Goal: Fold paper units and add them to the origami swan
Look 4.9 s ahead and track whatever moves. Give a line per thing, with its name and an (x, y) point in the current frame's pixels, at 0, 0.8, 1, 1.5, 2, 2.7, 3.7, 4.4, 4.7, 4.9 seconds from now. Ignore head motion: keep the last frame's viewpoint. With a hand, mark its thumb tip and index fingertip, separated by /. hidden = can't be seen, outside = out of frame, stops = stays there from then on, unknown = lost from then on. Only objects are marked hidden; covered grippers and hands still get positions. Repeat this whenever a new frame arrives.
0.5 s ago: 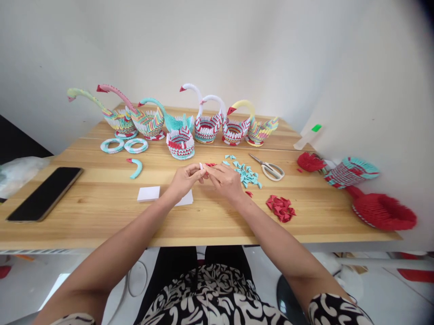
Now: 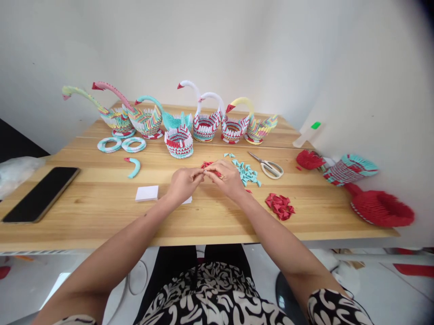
small white folded paper unit: (204, 171) (206, 169) (206, 171) (206, 171) (205, 170) (211, 164) (207, 170) stops
left hand: (201, 175)/(204, 180) (207, 169)/(201, 181) (208, 170)/(203, 181) (207, 170)/(203, 179) (207, 169)/(202, 180) (203, 167)/(202, 174) stops
right hand: (205, 172)/(204, 172) (207, 172)/(206, 167) (207, 171)/(210, 172) (207, 172)/(208, 171) (206, 169)/(208, 173) (212, 166)/(209, 166) stops

